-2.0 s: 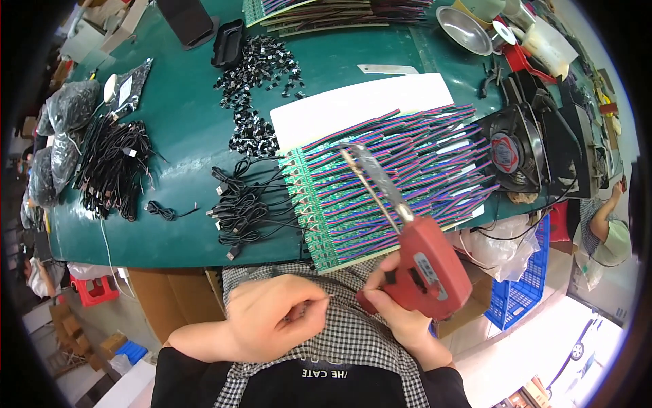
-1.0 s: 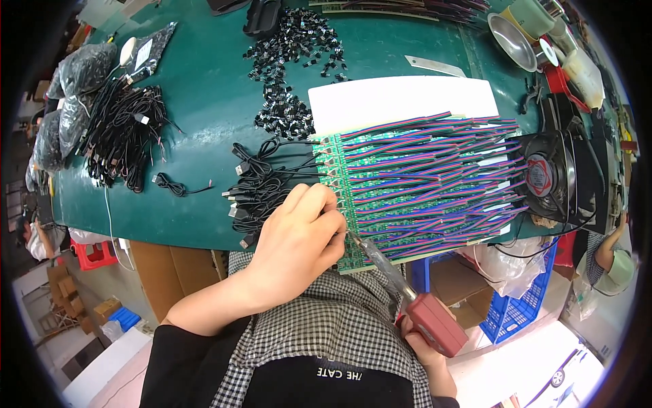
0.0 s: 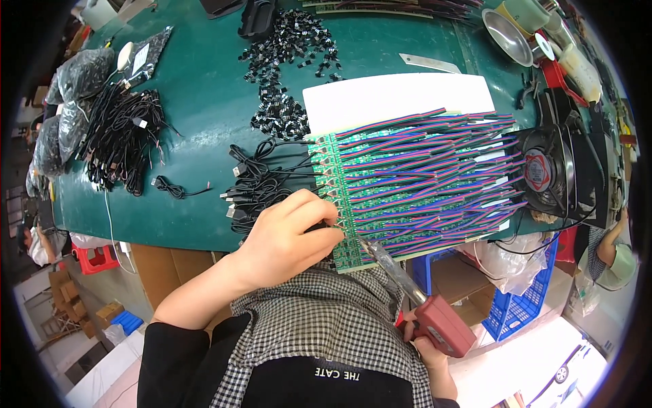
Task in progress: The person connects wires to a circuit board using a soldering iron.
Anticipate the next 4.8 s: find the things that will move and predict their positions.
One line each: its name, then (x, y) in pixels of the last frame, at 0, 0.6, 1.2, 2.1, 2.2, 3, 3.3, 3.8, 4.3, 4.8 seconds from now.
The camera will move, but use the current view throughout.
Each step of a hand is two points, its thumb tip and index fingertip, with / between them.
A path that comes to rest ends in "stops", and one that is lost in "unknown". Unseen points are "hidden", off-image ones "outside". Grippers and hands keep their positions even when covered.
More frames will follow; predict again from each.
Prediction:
red soldering gun: (429, 308) (423, 308) (461, 307) (437, 270) (416, 270) (456, 283) (438, 308) (423, 313) stops
black USB cable: (246, 226) (248, 227) (259, 223) (261, 223) (261, 223) hidden hidden hidden hidden hidden
black USB cable: (175, 190) (175, 190) (175, 190) (311, 294) (329, 294) (277, 196) stops
left hand: (328, 240)/(335, 233) (337, 243)/(335, 237) (342, 246)/(341, 240) (328, 293)/(336, 289) (345, 299)/(351, 293) (324, 258)/(339, 246) stops
right hand: (409, 341)/(409, 311) (402, 341)/(412, 306) (437, 341)/(433, 309) (377, 313)/(396, 279) (362, 309)/(379, 273) (414, 321)/(434, 289) (410, 343)/(418, 308) (398, 344)/(415, 305) (402, 348)/(421, 306) (406, 350)/(419, 306)

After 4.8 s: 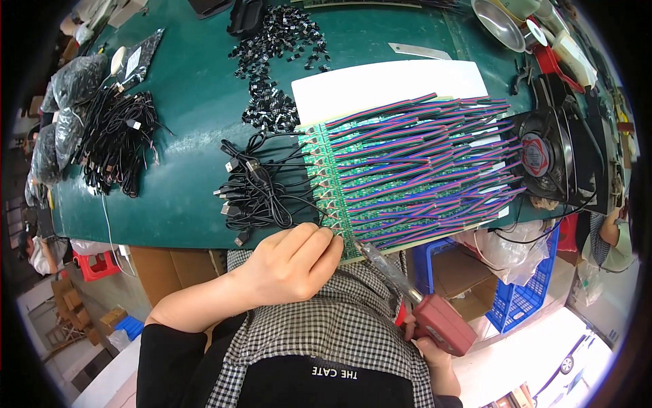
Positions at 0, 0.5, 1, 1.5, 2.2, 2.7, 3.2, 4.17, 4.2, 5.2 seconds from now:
red soldering gun: (428, 307) (420, 307) (419, 310) (466, 293) (471, 277) (476, 287) (451, 299) (417, 312) (417, 312) (428, 310)
black USB cable: (266, 192) (267, 194) (266, 192) (280, 190) (266, 195) stops
black USB cable: hidden hidden hidden hidden (184, 130) (214, 123) (257, 236) (250, 238) (250, 238) (242, 236)
left hand: (321, 253)/(336, 237) (324, 249)/(334, 240) (325, 248)/(331, 239) (334, 262)/(333, 251) (171, 131)/(172, 127) (219, 122)/(224, 117) (322, 263)/(335, 250) (317, 259)/(339, 240) (317, 259)/(339, 240) (320, 257)/(334, 243)
right hand: (408, 344)/(420, 298) (400, 343)/(414, 300) (397, 347)/(416, 302) (435, 352)/(431, 307) (457, 320)/(445, 281) (460, 328)/(453, 285) (433, 345)/(431, 296) (406, 349)/(413, 312) (406, 349)/(414, 312) (416, 349)/(421, 300)

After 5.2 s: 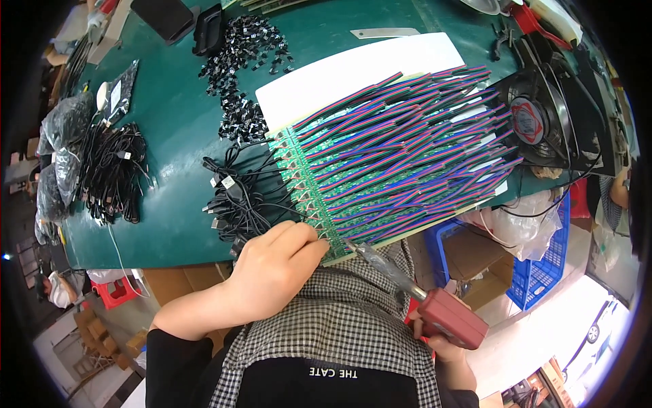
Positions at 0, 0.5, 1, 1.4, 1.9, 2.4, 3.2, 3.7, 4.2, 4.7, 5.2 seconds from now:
red soldering gun: (433, 302) (432, 303) (424, 302) (449, 301) (449, 302) (457, 292) (450, 299) (445, 301) (420, 269) (392, 269) (400, 268)
black USB cable: (241, 246) (248, 236) (248, 234) (254, 232) (267, 237) (281, 241) hidden hidden hidden hidden hidden
black USB cable: hidden hidden hidden hidden hidden (151, 182) (259, 270) (312, 270) (333, 292) (333, 302) (327, 304)
left hand: (310, 259)/(321, 244) (323, 253)/(322, 248) (323, 252)/(321, 246) (328, 252)/(326, 246) (326, 256)/(321, 253) (149, 188)/(150, 171) (288, 246)/(285, 242) (330, 264)/(327, 258) (359, 301)/(357, 301) (355, 312)/(351, 311) (351, 314)/(350, 310)
right hand: (422, 343)/(426, 291) (423, 342)/(426, 294) (410, 343)/(420, 292) (438, 344)/(431, 300) (445, 339)/(435, 303) (448, 329)/(433, 297) (444, 343)/(436, 295) (438, 345)/(427, 300) (375, 308)/(393, 278) (367, 303)/(393, 262) (367, 303)/(391, 258)

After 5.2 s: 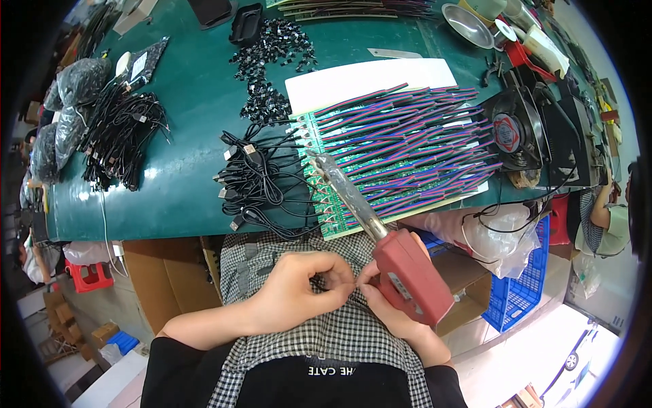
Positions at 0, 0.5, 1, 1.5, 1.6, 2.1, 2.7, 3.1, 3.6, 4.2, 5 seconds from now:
red soldering gun: (394, 250) (443, 297) (419, 298) (427, 298) (427, 297) (437, 295) (428, 298) (421, 299) (432, 299) (419, 302) (449, 310)
black USB cable: (324, 280) (321, 239) (323, 239) (323, 238) (323, 238) (310, 243) hidden hidden hidden hidden hidden
left hand: (348, 290)/(347, 285) (330, 233)/(324, 228) (330, 234)/(323, 230) (331, 233)/(323, 230) (330, 233)/(323, 230) (328, 239)/(326, 231) (326, 239)/(326, 233) (329, 238)/(325, 233) (328, 240)/(325, 236) (328, 239)/(325, 235) (327, 235)/(328, 231)
right hand: (360, 287)/(388, 238) (404, 320)/(414, 302) (396, 331)/(408, 294) (399, 329)/(406, 302) (402, 328)/(406, 302) (425, 330)/(414, 298) (414, 331)/(408, 305) (407, 335)/(408, 302) (417, 333)/(413, 302) (397, 333)/(410, 297) (434, 338)/(429, 304)

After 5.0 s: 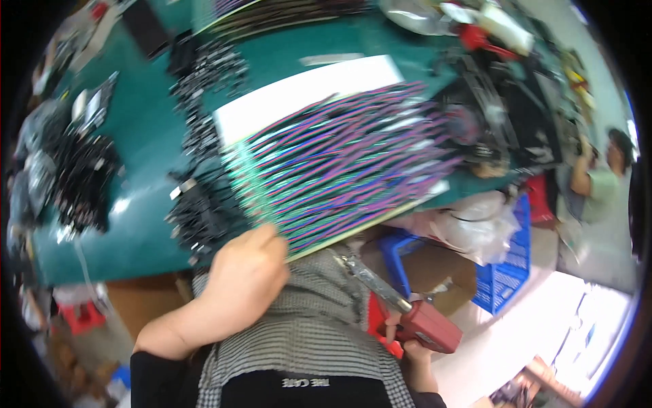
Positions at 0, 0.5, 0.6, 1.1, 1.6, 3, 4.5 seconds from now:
red soldering gun: (418, 316) (512, 224) (522, 233) (518, 267) (539, 181) (565, 175) (365, 103)
left hand: (276, 263)/(274, 260) (267, 266)/(264, 265) (272, 264)/(269, 263) (278, 273)/(273, 230) (242, 265)/(242, 224) (232, 202)/(207, 152) (245, 188)/(217, 149)
right hand: (404, 348)/(398, 312) (494, 237)/(514, 224) (503, 245)/(521, 232) (510, 286)/(509, 258) (544, 196)/(536, 182) (559, 187)/(550, 161) (393, 104)/(352, 91)

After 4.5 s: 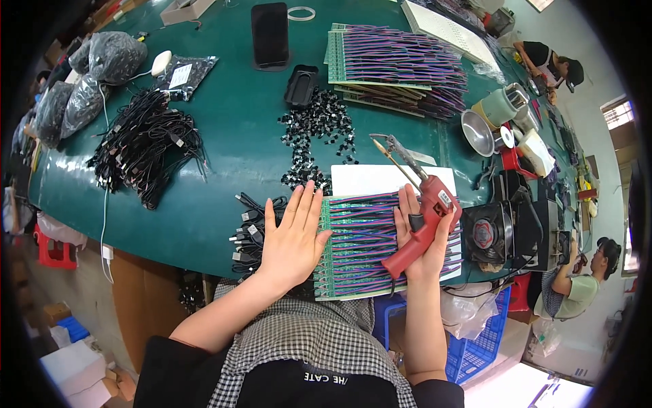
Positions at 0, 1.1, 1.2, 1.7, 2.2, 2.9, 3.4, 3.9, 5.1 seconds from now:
red soldering gun: (433, 202) (433, 191) (436, 190) (436, 196) (469, 241) (446, 244) (436, 247) (442, 251) (398, 297)
green circuit board panel with colored wires: (375, 245) (164, 310) (124, 341) hidden hidden hidden hidden hidden hidden
small black electronic component: hidden hidden hidden hidden hidden hidden hidden (317, 216) (330, 212)
left hand: (326, 231)/(315, 191) (107, 283)/(108, 273) (79, 309)/(81, 302) (249, 284)/(252, 260) (349, 306)/(372, 276) (321, 221)/(341, 203) (312, 223)/(338, 206) (315, 222)/(317, 209) (325, 217)/(327, 201)
right hand: (453, 212)/(425, 187) (456, 202)/(427, 175) (457, 202)/(429, 176) (457, 208)/(428, 182) (485, 267)/(461, 233) (456, 266)/(436, 234) (444, 268)/(425, 237) (450, 275)/(431, 243) (372, 325)/(386, 295)

